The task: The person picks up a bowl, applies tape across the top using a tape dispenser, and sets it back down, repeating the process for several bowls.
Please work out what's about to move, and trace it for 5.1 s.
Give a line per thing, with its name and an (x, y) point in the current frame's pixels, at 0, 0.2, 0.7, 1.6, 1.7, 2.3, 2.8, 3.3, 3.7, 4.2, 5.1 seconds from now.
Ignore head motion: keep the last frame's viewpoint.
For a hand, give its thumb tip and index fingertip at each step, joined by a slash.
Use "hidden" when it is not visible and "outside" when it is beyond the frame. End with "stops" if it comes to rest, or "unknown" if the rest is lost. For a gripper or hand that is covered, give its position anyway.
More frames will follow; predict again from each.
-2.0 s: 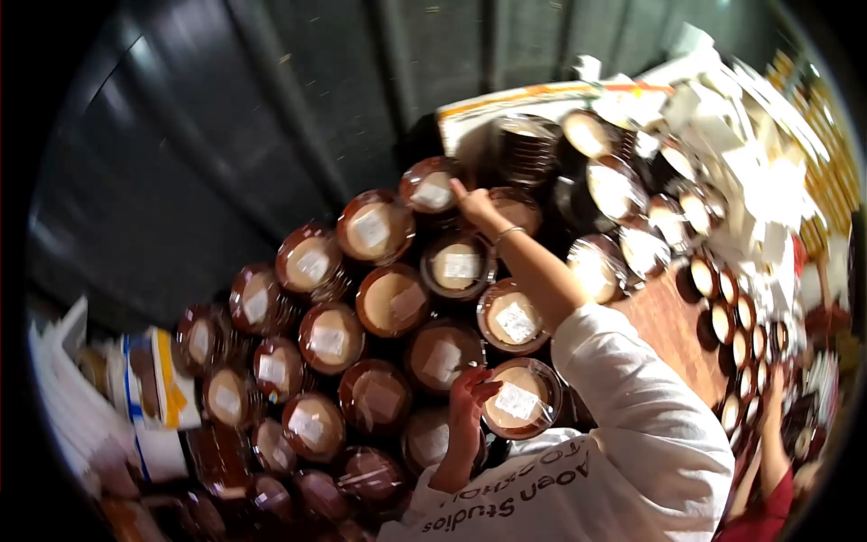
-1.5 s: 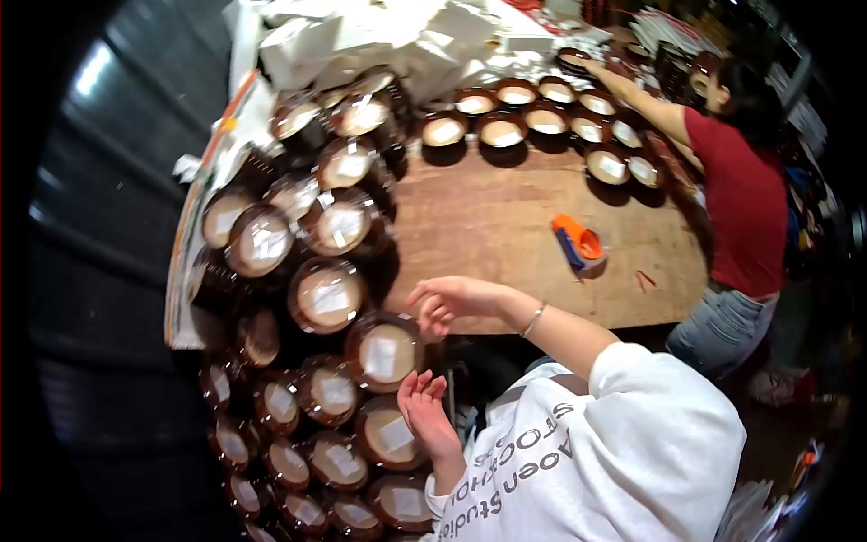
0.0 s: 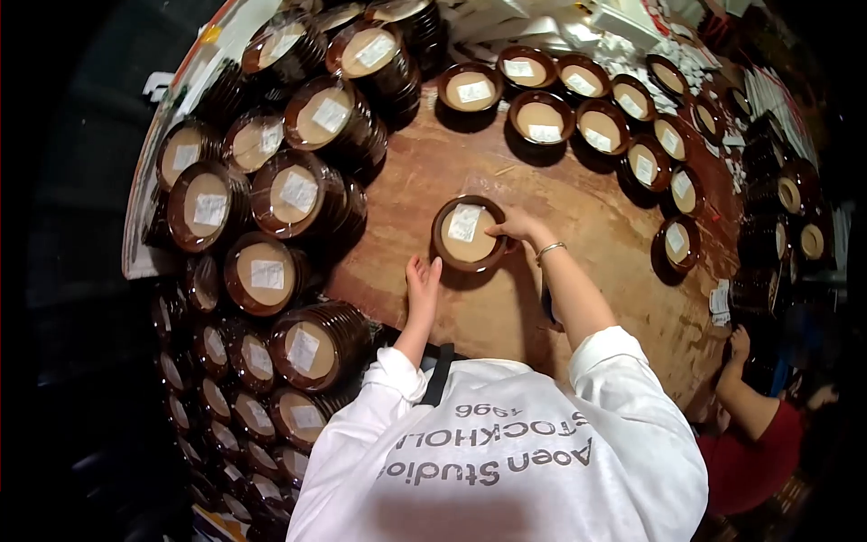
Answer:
small stack of brown ceramic bowls with label: (470, 233) (450, 274) (455, 273) (456, 275) (455, 273) (456, 270) (456, 271) (455, 272) (455, 273) (457, 272) (451, 286)
orange and blue tape dispenser: (550, 301) (550, 301) (561, 281) (566, 276) (568, 273) (538, 253) (533, 257) (533, 257) (537, 254) (541, 254) (504, 347)
left hand: (435, 261)/(421, 253) (421, 263)/(416, 262) (418, 264)/(428, 267) (443, 286)/(432, 282) (438, 283)/(430, 283) (426, 294)/(431, 289) (419, 291)/(431, 285) (423, 285)/(436, 282) (421, 258)/(424, 256) (426, 255)/(430, 253) (436, 360)/(447, 313)
right hand: (487, 230)/(489, 225) (468, 269)/(477, 271) (539, 297)/(555, 294) (552, 293)/(570, 290) (556, 290)/(571, 287) (517, 264)/(537, 263) (471, 249)/(476, 250) (472, 248)/(477, 246) (530, 267)/(549, 261) (519, 271)/(542, 264) (489, 390)/(475, 335)

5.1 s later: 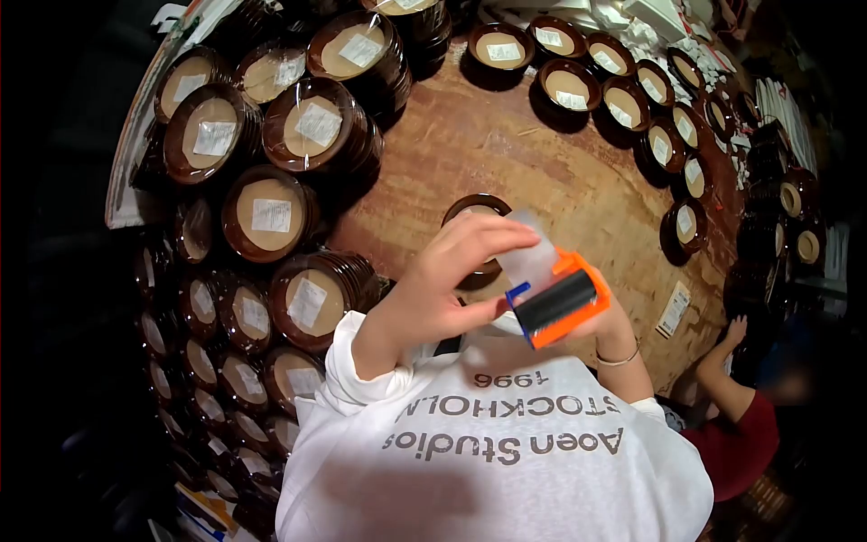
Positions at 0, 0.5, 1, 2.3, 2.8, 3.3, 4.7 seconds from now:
small stack of brown ceramic bowls with label: (474, 217) (474, 217) (474, 217) (474, 217) (474, 217) (474, 217) (507, 227)
orange and blue tape dispenser: (555, 295) (552, 309) (548, 295) (598, 193) (580, 192) (598, 198) (610, 267)
left hand: (508, 297)/(531, 241) (514, 286)/(519, 254) (502, 249)/(497, 197) (412, 235)/(413, 238) (439, 235)/(438, 236) (435, 236)/(431, 236) (468, 258)/(485, 241)
right hand: (542, 342)/(530, 280) (537, 358)/(526, 300) (540, 365)/(530, 287) (625, 223)/(625, 191) (598, 216)/(601, 189) (610, 218)/(615, 197) (618, 282)/(620, 278)

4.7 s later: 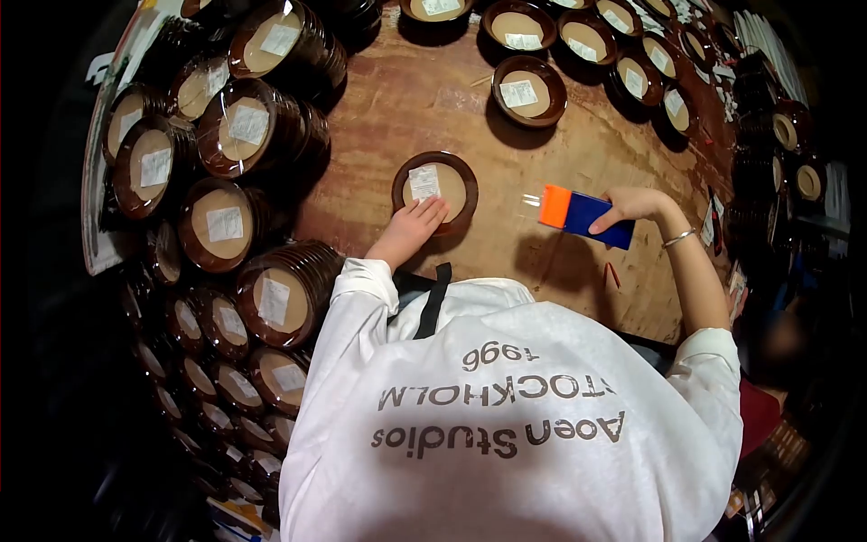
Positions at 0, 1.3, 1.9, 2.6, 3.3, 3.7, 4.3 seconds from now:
small stack of brown ceramic bowls with label: (435, 192) (436, 191) (430, 187) (415, 183) (408, 190) (416, 188) (452, 197)
orange and blue tape dispenser: (585, 215) (521, 178) (559, 217) (563, 207) (535, 190) (531, 195) (520, 206)
left hand: (429, 226)/(445, 205) (481, 220)/(485, 198) (470, 204)/(464, 188) (447, 139)/(439, 153) (397, 155)/(401, 160) (400, 159)/(401, 167) (454, 163)/(457, 169)
right hand: (595, 232)/(599, 228) (500, 213)/(513, 209) (554, 215)/(571, 229) (564, 206)/(567, 219) (535, 188)/(538, 203) (532, 192)/(533, 206) (530, 217)/(521, 216)

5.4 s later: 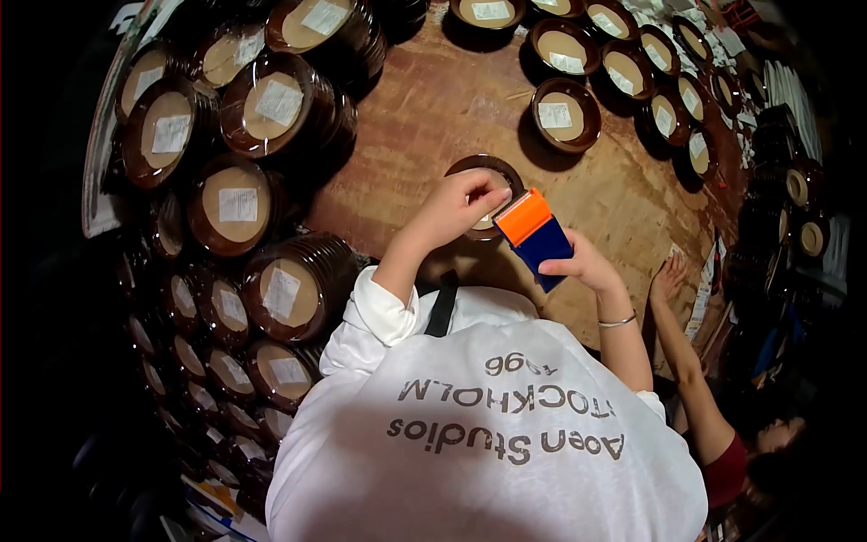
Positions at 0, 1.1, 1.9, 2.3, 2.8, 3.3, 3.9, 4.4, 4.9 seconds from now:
small stack of brown ceramic bowls with label: (485, 194) (485, 194) (485, 194) (483, 198) (482, 199) (477, 183) (465, 136) (458, 121) (467, 109)
orange and blue tape dispenser: (535, 238) (614, 249) (610, 240) (604, 226) (598, 221) (588, 216) (523, 214) (487, 215) (492, 192)
left hand: (506, 196)/(495, 200) (408, 158)/(405, 167) (431, 180)/(425, 167) (455, 190)/(450, 183) (489, 260)/(487, 227) (483, 228)/(494, 207) (476, 133)/(468, 123) (462, 105)/(417, 97) (462, 84)/(467, 67)
right hand: (540, 269)/(533, 242) (626, 279)/(631, 258) (618, 260)/(625, 248) (608, 239)/(619, 235) (601, 232)/(608, 230) (592, 219)/(589, 224) (541, 195)/(525, 207) (514, 194)/(492, 200) (527, 178)/(503, 182)

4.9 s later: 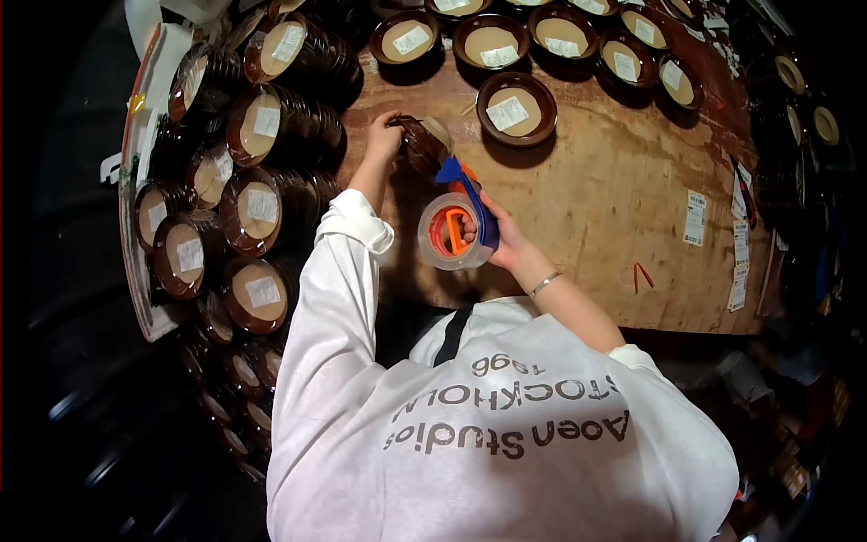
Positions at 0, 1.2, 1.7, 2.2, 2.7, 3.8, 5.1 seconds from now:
small stack of brown ceramic bowls with label: (424, 144) (440, 178) (446, 173) (443, 170) (438, 173) stops
orange and blue tape dispenser: (457, 218) (491, 196) (498, 259) (530, 288) (529, 274) (543, 206) (549, 231)
left hand: (402, 127)/(403, 108) (418, 168)/(414, 146) (424, 180)/(407, 188) (427, 180)/(427, 194) (443, 194)/(431, 169) (460, 238)/(463, 226) (406, 222)/(372, 195)
right hand: (485, 192)/(463, 205) (515, 165)/(496, 175) (501, 259)/(497, 277) (530, 293)/(532, 293) (523, 256)/(534, 277) (520, 216)/(548, 212) (482, 177)/(449, 165)

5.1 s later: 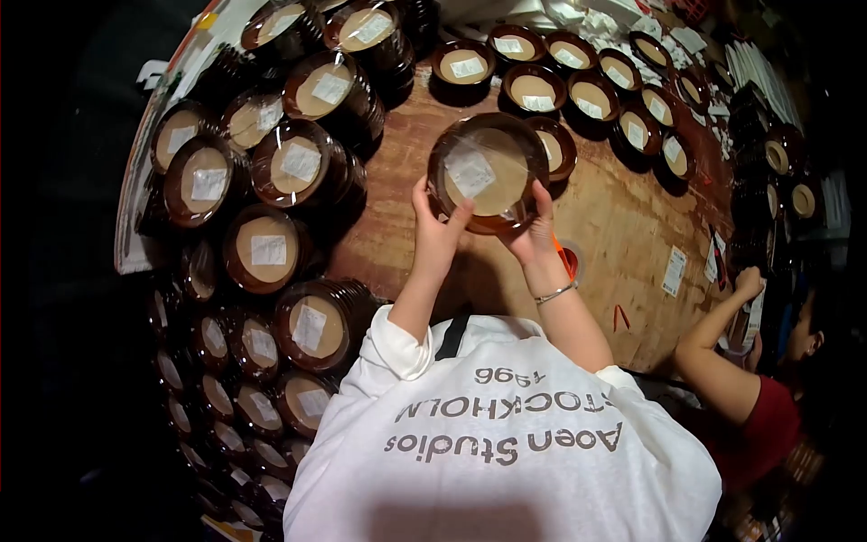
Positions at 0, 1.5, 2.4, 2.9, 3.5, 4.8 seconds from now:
small stack of brown ceramic bowls with label: (488, 173) (222, 431) (238, 479) (235, 485) hidden hidden
small stack of brown ceramic bowls with label: (553, 149) (553, 149) (553, 149) (553, 149) (553, 149) (459, 251)
left hand: (469, 200)/(434, 175) (224, 485)/(221, 462) (244, 505)/(245, 490) (230, 508)/(234, 498) (193, 480)/(197, 492) (413, 238)/(419, 235)
right hand: (537, 181)/(505, 169) (195, 421)/(200, 418) (192, 371)/(201, 386) (217, 341)/(220, 361) (518, 182)/(517, 191) (478, 250)/(492, 252)

